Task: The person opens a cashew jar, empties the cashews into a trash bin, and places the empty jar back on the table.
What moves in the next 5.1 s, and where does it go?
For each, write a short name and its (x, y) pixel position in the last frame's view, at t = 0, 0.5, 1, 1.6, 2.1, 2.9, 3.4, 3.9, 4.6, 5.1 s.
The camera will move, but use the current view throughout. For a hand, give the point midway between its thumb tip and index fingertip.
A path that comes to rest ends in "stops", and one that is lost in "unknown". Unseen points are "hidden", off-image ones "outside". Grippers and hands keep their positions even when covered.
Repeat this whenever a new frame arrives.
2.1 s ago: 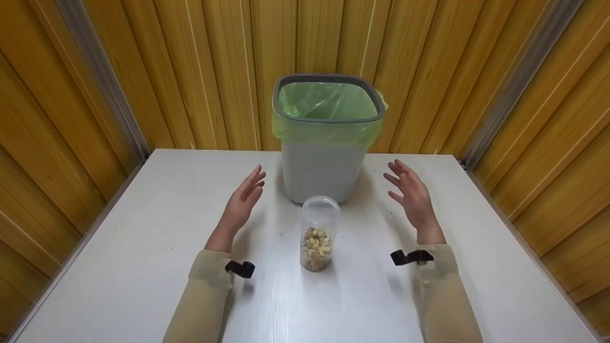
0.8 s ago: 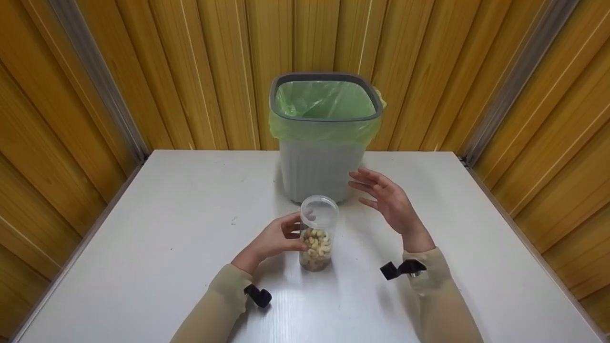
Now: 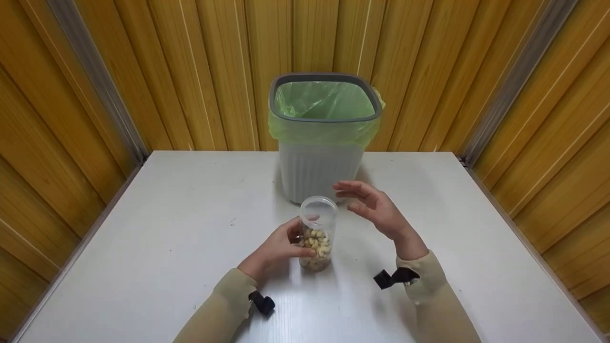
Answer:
clear plastic cashew jar: (316, 237) (312, 229) (308, 222) stops
left hand: (322, 237) (319, 231) (316, 227) stops
right hand: (347, 198) (338, 205) (333, 208) (330, 209) stops

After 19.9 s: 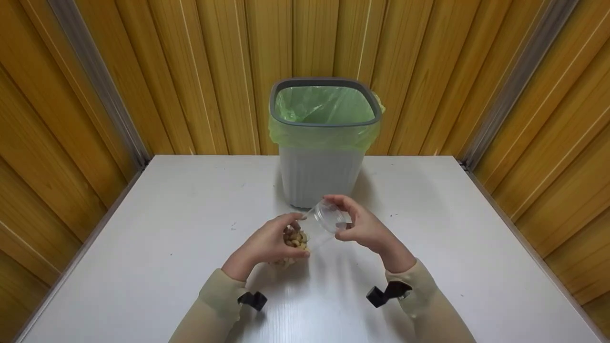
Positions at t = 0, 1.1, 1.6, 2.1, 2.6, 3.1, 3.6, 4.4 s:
clear round jar lid: (331, 215) (333, 213) (335, 212) (344, 209) (351, 207) (352, 214) (354, 225) (355, 242)
right hand: (335, 220) (336, 219) (338, 217) (347, 213) (354, 211) (356, 218) (355, 229) (359, 245)

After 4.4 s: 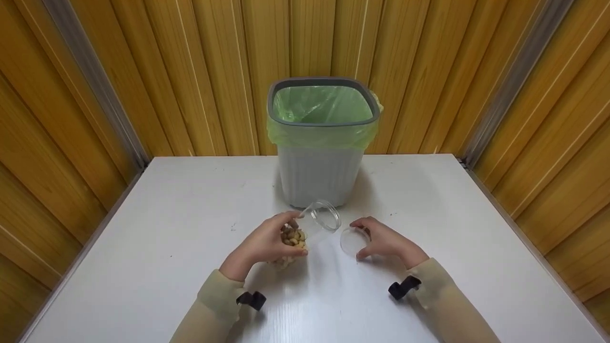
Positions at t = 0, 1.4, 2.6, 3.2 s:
clear plastic cashew jar: (305, 232) (305, 231) (300, 228) (285, 218)
left hand: (311, 236) (310, 236) (306, 233) (292, 223)
right hand: (359, 245) (359, 245) (387, 202) (399, 157)

